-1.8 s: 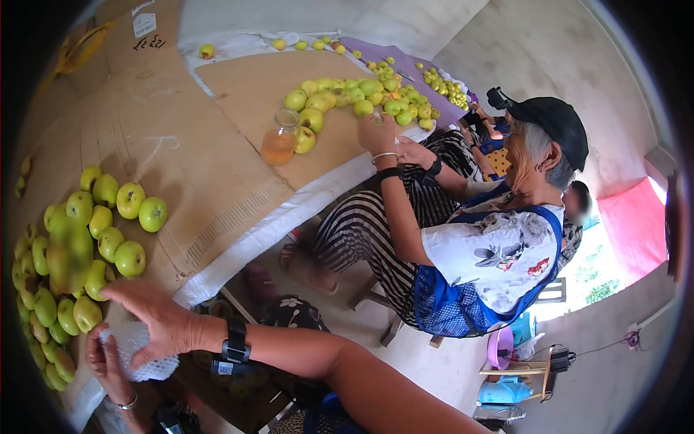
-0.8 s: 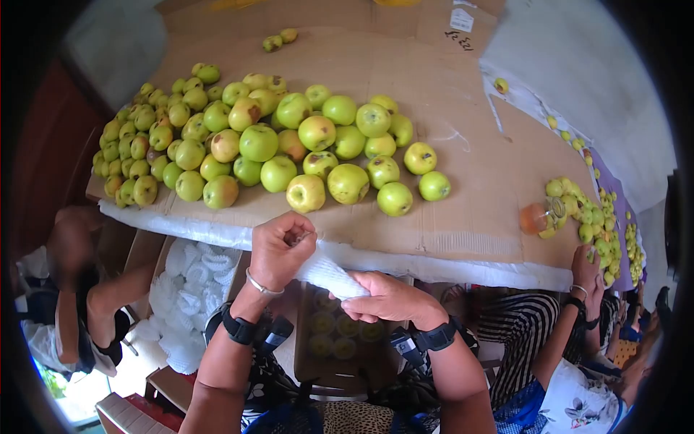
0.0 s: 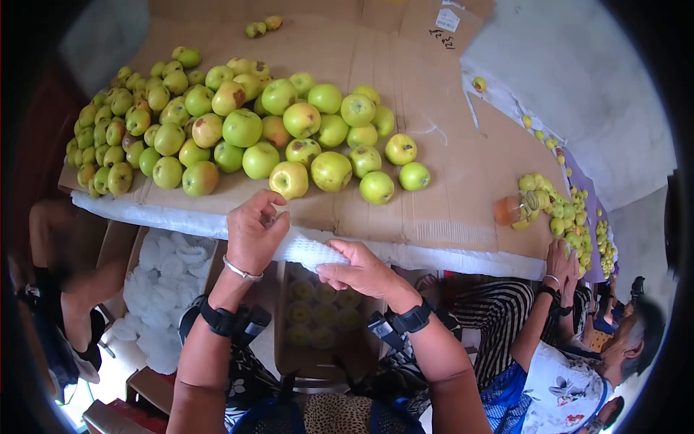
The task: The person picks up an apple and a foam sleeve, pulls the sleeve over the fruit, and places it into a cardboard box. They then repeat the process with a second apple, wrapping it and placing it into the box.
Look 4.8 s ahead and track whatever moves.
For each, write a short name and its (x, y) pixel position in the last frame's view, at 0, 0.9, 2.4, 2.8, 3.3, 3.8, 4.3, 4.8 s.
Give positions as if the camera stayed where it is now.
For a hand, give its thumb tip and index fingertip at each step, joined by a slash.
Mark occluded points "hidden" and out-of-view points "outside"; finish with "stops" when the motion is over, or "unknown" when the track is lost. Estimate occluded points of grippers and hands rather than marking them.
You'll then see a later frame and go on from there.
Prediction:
green apple: (414, 176) (414, 176) (437, 192) (432, 190) (416, 218) (401, 207) (368, 220) (372, 215)
white foam net sleeve: (307, 251) (346, 255) (352, 215) (357, 208) (357, 213) (347, 208) (341, 226) (333, 224)
left hand: (283, 216)/(281, 205) (328, 263)/(342, 230) (354, 233)/(348, 201) (355, 224)/(351, 210) (337, 232)/(339, 214) (349, 239)/(331, 195) (331, 223)/(332, 211) (329, 226)/(325, 215)
right hand: (319, 271)/(311, 264) (335, 261)/(329, 255) (465, 198)/(432, 182) (450, 203)/(435, 175) (446, 229)/(411, 197) (409, 224)/(405, 187) (370, 243)/(377, 191) (374, 233)/(374, 188)

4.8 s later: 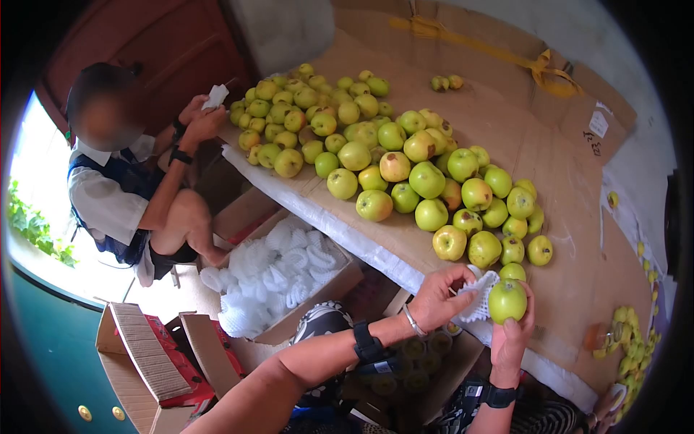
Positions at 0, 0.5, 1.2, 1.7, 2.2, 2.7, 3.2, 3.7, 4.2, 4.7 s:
green apple: (507, 302) (490, 308) (499, 301) (507, 299) (485, 277) (478, 271) (499, 295) (503, 293) (473, 301) (475, 298)
white foam net sleeve: (476, 296) (484, 276) (499, 287) (505, 287) (489, 268) (481, 270) (501, 286) (498, 287) (474, 309) (476, 310)
left hand: (473, 296)/(473, 286) (478, 288)/(478, 277) (482, 298)/(483, 293) (490, 319)/(489, 269) (483, 291)/(481, 254) (470, 290)/(473, 242) (481, 306)/(501, 279) (484, 344)/(495, 318) (469, 269)/(481, 261) (467, 265)/(483, 273)
right hand: (507, 316)/(518, 280) (496, 326)/(497, 289) (482, 313)/(520, 277) (489, 305)/(526, 286) (494, 299)/(515, 281) (479, 306)/(497, 290) (481, 300)/(521, 282) (487, 293)/(517, 278) (460, 318)/(487, 288) (462, 318)/(488, 289)

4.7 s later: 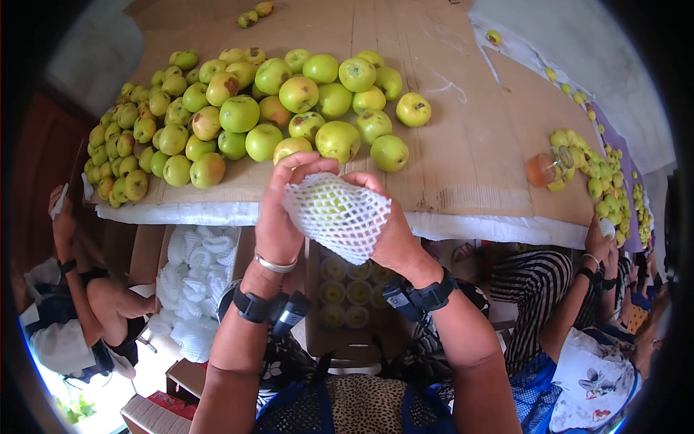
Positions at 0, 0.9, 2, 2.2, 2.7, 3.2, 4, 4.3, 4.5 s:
green apple: (329, 203) (323, 204) (304, 194) (309, 198) (327, 208) (338, 214) (310, 196) (318, 199) (321, 195)
white foam net sleeve: (337, 215) (339, 213) (314, 194) (326, 199) (342, 205) (342, 217) (314, 202) (325, 202) (325, 203)
left hand: (284, 175)/(317, 170) (295, 174)/(322, 167) (268, 173)/(297, 158) (272, 169)/(306, 166) (328, 189)/(327, 183) (319, 194)/(330, 187) (285, 184)/(312, 175) (294, 182)/(306, 175) (290, 180)/(308, 171)
right hand: (329, 231)/(344, 183) (326, 228)/(333, 188) (334, 238)/(340, 229) (357, 204)/(356, 198) (338, 228)/(348, 179) (336, 232)/(349, 186) (352, 214)/(346, 184) (331, 229)/(340, 199) (337, 225)/(346, 205)

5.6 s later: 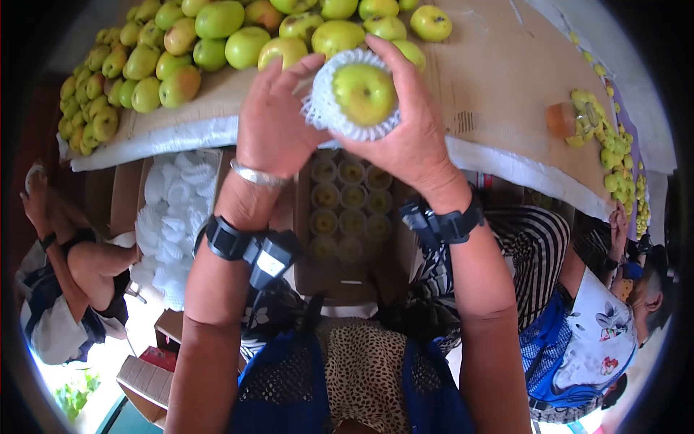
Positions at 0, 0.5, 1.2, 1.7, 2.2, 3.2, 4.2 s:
green apple: (363, 94) (342, 112) (373, 103) (358, 83) (363, 81) (362, 76) (369, 80)
white foam net sleeve: (349, 100) (340, 122) (369, 108) (356, 88) (362, 87) (362, 80) (365, 81)
left hand: (290, 60)/(332, 59) (349, 111)/(359, 84) (341, 79)/(338, 70) (285, 69)/(323, 64) (352, 117)/(327, 65) (331, 119)/(313, 83) (333, 118)/(320, 88)
right hand: (337, 125)/(371, 39) (326, 145)/(346, 62) (363, 141)/(383, 68) (351, 124)/(382, 52) (376, 115)/(396, 80) (370, 109)/(396, 52) (361, 103)/(395, 65)

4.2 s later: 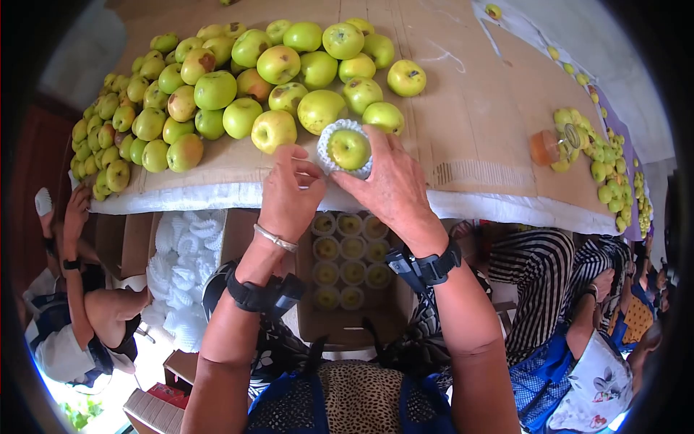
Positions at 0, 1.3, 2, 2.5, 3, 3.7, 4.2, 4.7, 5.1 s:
green apple: (348, 150) (345, 154) (351, 163) (350, 166) (376, 181) hidden hidden hidden hidden
white foam net sleeve: (345, 151) (341, 155) (339, 160) (338, 163) (359, 187) hidden hidden hidden hidden
left hand: (320, 187)/(308, 159) (317, 180)/(321, 140) (327, 186)/(330, 149) (325, 188)/(332, 150) (308, 182)/(311, 144) (269, 189)/(268, 168) (279, 186)/(288, 172) (280, 194)/(283, 188) (283, 191)/(289, 181)
right hand: (343, 172)/(371, 133) (341, 176)/(366, 136) (344, 180)/(360, 140) (345, 189)/(349, 137) (363, 203)/(367, 153) (362, 303)/(368, 298) (378, 295)/(385, 281) (374, 287)/(375, 283) (364, 304)/(363, 298)

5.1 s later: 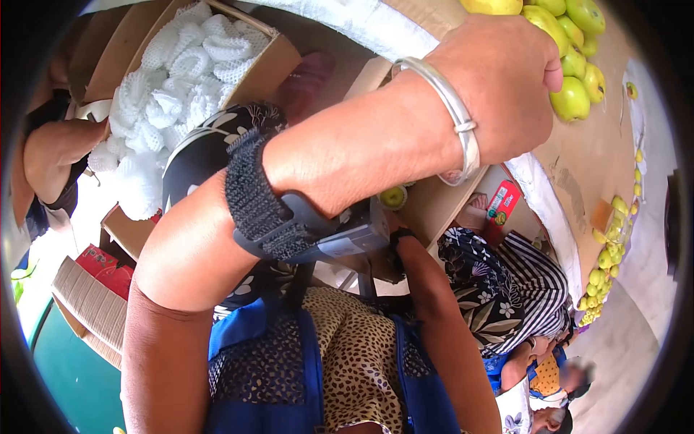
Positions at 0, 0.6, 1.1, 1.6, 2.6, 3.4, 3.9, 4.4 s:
white foam net sleeve: hidden hidden hidden hidden hidden (133, 64) (629, 158) (597, 110)
left hand: (530, 91)/(538, 86) (546, 100)/(549, 97) (535, 112)/(549, 101) (549, 61)/(556, 35) (235, 83)/(242, 44) (118, 68)/(121, 50) (643, 109)/(640, 106) (609, 126)/(592, 90)
right hand: (367, 221)/(367, 213) (392, 209)/(393, 209) (375, 204)/(374, 202) (443, 158)/(448, 150) (487, 160)/(492, 160) (497, 156)/(512, 133) (634, 172)/(636, 157) (611, 131)/(603, 117)

